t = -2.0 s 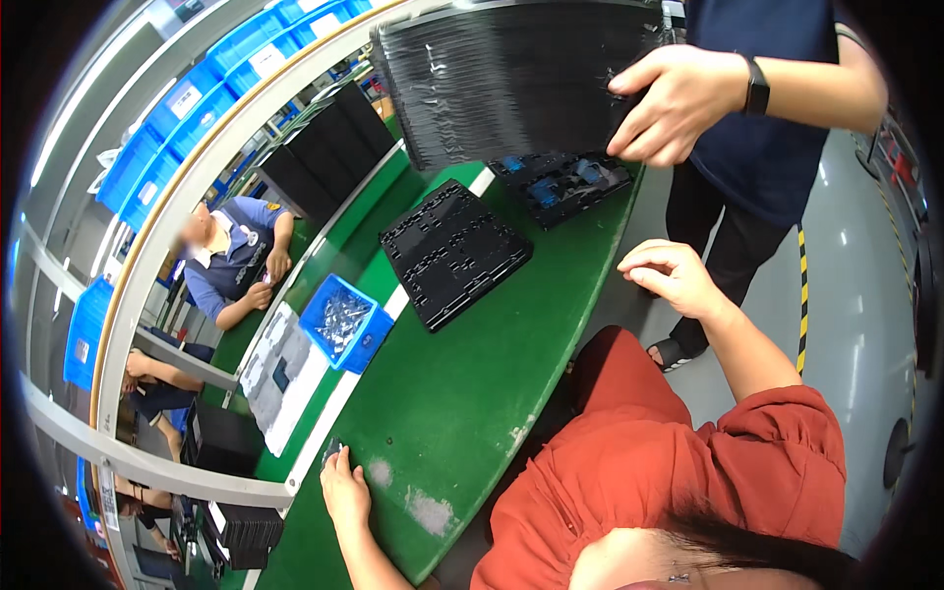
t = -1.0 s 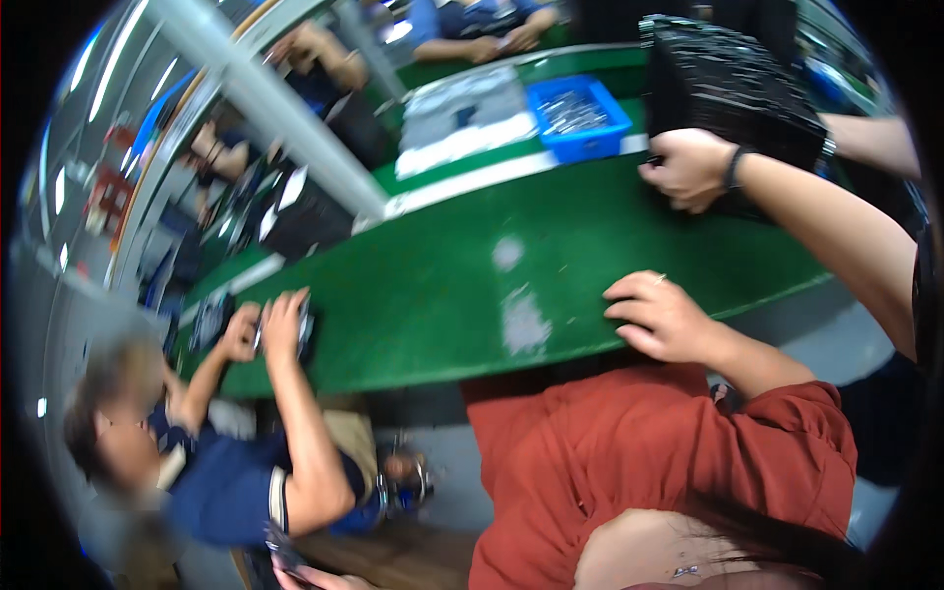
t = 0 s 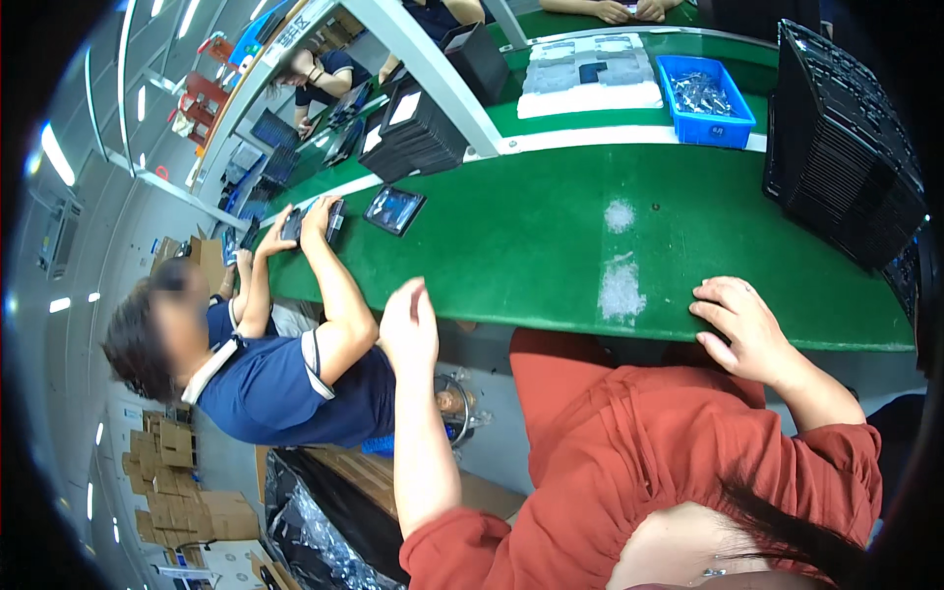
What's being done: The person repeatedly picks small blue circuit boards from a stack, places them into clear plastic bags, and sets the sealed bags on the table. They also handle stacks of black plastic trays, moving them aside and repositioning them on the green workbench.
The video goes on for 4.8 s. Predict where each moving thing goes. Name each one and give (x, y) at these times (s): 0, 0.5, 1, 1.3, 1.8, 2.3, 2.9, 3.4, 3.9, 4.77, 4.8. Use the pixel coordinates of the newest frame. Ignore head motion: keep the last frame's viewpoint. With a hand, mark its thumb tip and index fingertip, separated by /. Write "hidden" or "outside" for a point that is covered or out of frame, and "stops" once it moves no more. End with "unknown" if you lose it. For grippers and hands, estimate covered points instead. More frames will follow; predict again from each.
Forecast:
tall stack of black plastic trays: (844, 155) (844, 155) (844, 155) (844, 155) (844, 155) (847, 148) (851, 148) (859, 113) (844, 109) (839, 119) (838, 119)
thin bunch of black plastic trays: hidden hidden hidden hidden hidden hidden hidden (810, 174) (835, 182) (824, 190) (823, 190)
blue circuit board in clear bag: (394, 209) (416, 202) (434, 206) (510, 170) (693, 247) (764, 221) (774, 230) (780, 248) stops
left hand: (421, 296)/(417, 283) (440, 217)/(435, 204) (418, 194)/(419, 192) (471, 143)/(474, 138) (675, 202)/(679, 205) (760, 173)/(763, 184) (770, 182)/(770, 183) (776, 216)/(772, 216) stops

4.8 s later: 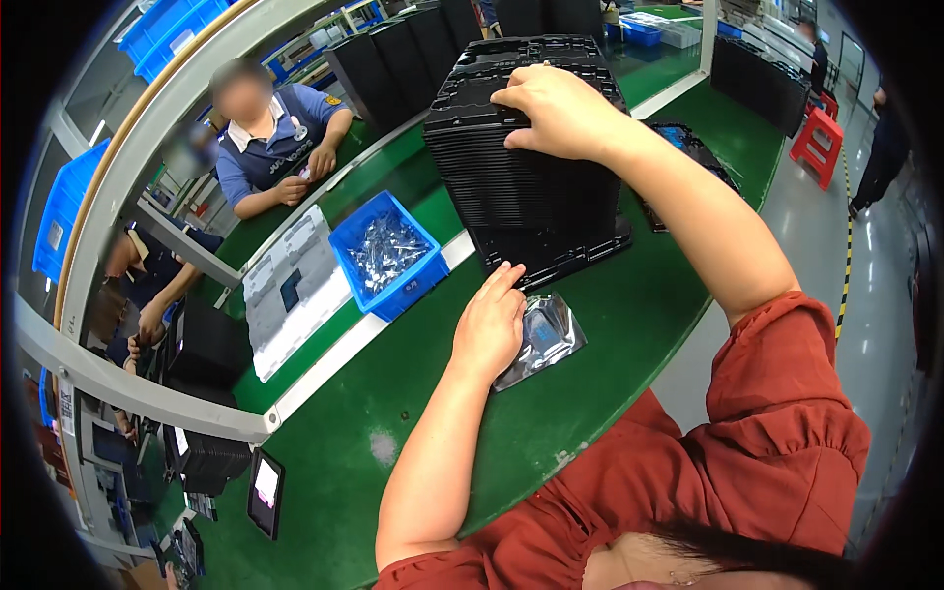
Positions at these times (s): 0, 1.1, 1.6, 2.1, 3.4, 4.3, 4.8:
tall stack of black plastic trays: (527, 147) (520, 180) (514, 180) (516, 184) (522, 172) stops
left hand: (520, 306)/(520, 303) (504, 312)/(503, 311) (493, 306)/(492, 297) (495, 301)/(491, 294) (493, 303)/(492, 298) (497, 305)/(495, 301) (504, 313)/(504, 307)
right hand: (515, 139)/(501, 99) (549, 162)/(523, 120) (506, 164)/(487, 119) (523, 171)/(498, 124) (582, 108)/(593, 58) (602, 141)/(581, 117) (611, 154)/(585, 138)

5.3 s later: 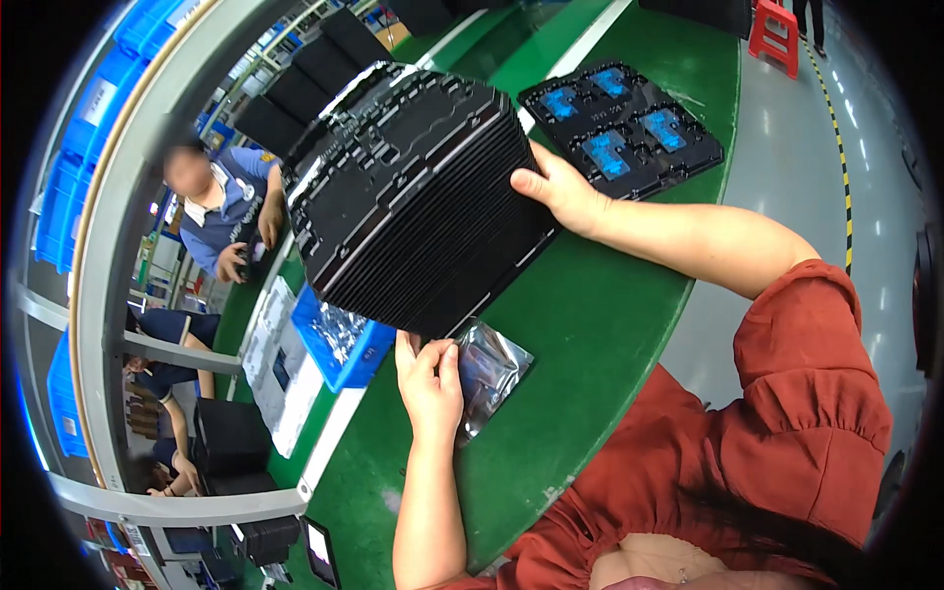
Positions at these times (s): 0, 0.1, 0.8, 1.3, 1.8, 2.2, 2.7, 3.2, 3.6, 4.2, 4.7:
tall stack of black plastic trays: (423, 202) (419, 194) (427, 190) (436, 196) (417, 185) (421, 185) (430, 188) (425, 182) (423, 180) (417, 164) (416, 190)
blue circuit board in clear bag: (490, 373) (485, 372) (440, 369) (465, 379) (473, 368) (475, 368) (458, 377) (468, 382) (456, 371) (439, 292) (416, 282)
left hand: (451, 350)/(450, 343) (449, 349)/(448, 342) (399, 347)/(404, 347) (432, 350)/(434, 350) (435, 343)/(434, 342) (435, 341)/(434, 330) (429, 350)/(431, 347) (435, 353)/(435, 350) (419, 342)/(427, 340) (382, 298)/(387, 291) (371, 291)/(375, 283)
right hand: (508, 179)/(491, 131) (508, 185)/(493, 133) (515, 107)/(487, 136) (513, 118)/(500, 140) (457, 91)/(438, 81) (474, 80)/(446, 76) (471, 90)/(457, 82) (483, 100)/(467, 87) (520, 90)/(470, 112) (491, 124)/(488, 99) (524, 280)/(494, 256)

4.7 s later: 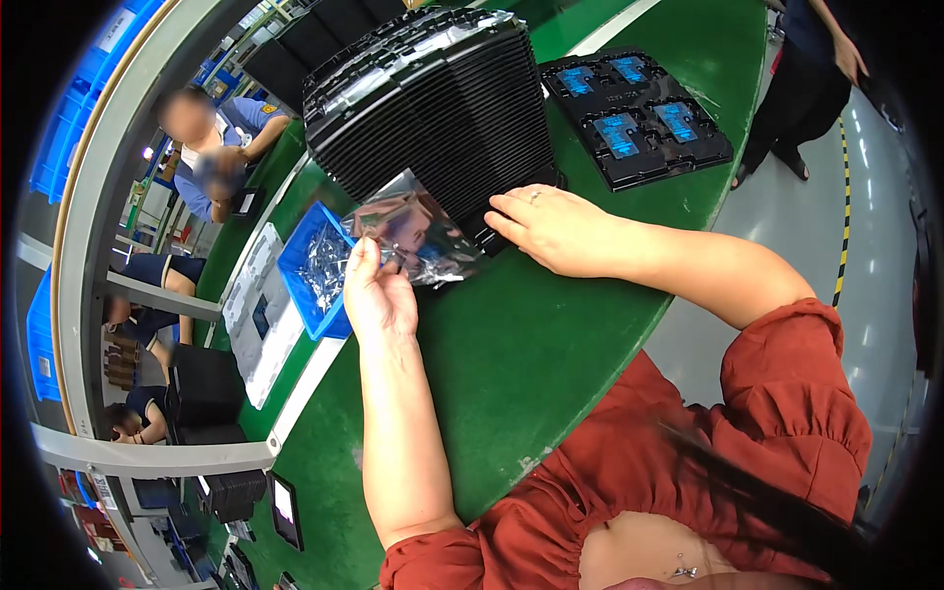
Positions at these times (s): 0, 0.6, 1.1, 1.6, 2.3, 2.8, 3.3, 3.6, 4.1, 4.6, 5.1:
thin bunch of black plastic trays: (499, 229) (494, 254) (530, 328) (573, 379) (670, 466) (849, 265) (353, 146) (361, 129) (357, 131) (361, 131) (350, 137)
blue circuit board in clear bag: (411, 233) (410, 242) (434, 252) (439, 258) (424, 281) (432, 361) (441, 442) (456, 454) (461, 457) (463, 452) (454, 448)
left hand: (365, 237)/(370, 230) (360, 239)/(366, 227) (382, 247)/(391, 239) (386, 250)/(399, 237) (385, 273)/(398, 261) (380, 355)/(398, 343) (389, 427)/(406, 413) (403, 433)/(417, 421) (411, 431)/(424, 422) (414, 426)/(422, 419) (409, 421)/(408, 420)
right hand: (522, 244)/(495, 217) (529, 252)/(500, 221) (587, 382)/(558, 345) (647, 431)/(623, 418) (726, 488)/(713, 483) (887, 330)/(908, 298) (467, 184)/(411, 134) (500, 145)/(449, 115) (499, 172)/(440, 137) (466, 180)/(421, 137) (464, 178)/(400, 123)

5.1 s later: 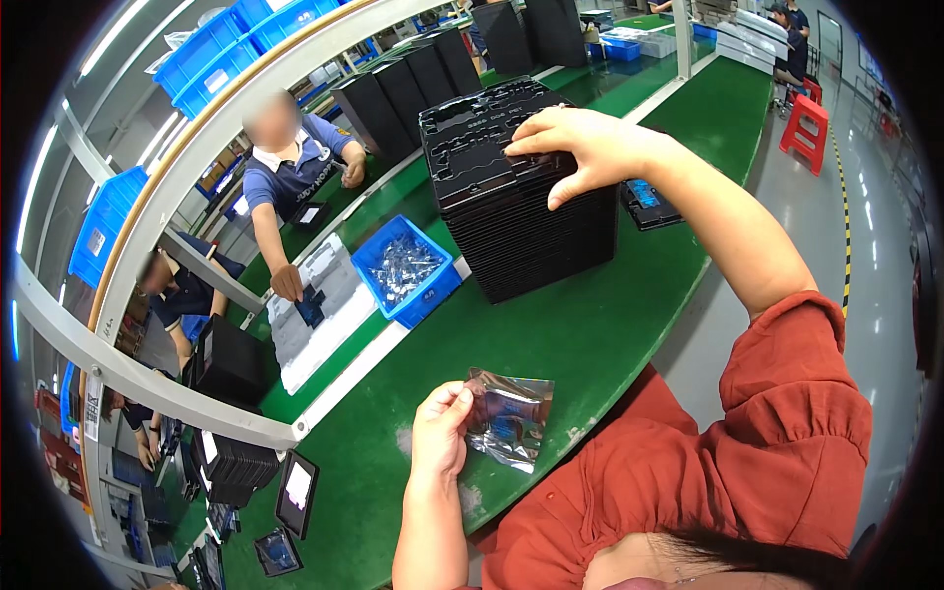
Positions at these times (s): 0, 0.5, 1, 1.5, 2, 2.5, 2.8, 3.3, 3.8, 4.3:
thin bunch of black plastic trays: (499, 142) (499, 88) (529, 86) (544, 128) (519, 136) (516, 131) (505, 128) (511, 138) (512, 140) (520, 138)
right hand: (550, 192)/(512, 150) (537, 99)/(523, 72) (583, 108)/(568, 76) (598, 107)/(595, 99) (629, 152)/(592, 135) (514, 222)/(484, 165) (578, 173)/(528, 144) (623, 172)/(568, 149) (600, 184)/(555, 155) (599, 129)/(556, 84)

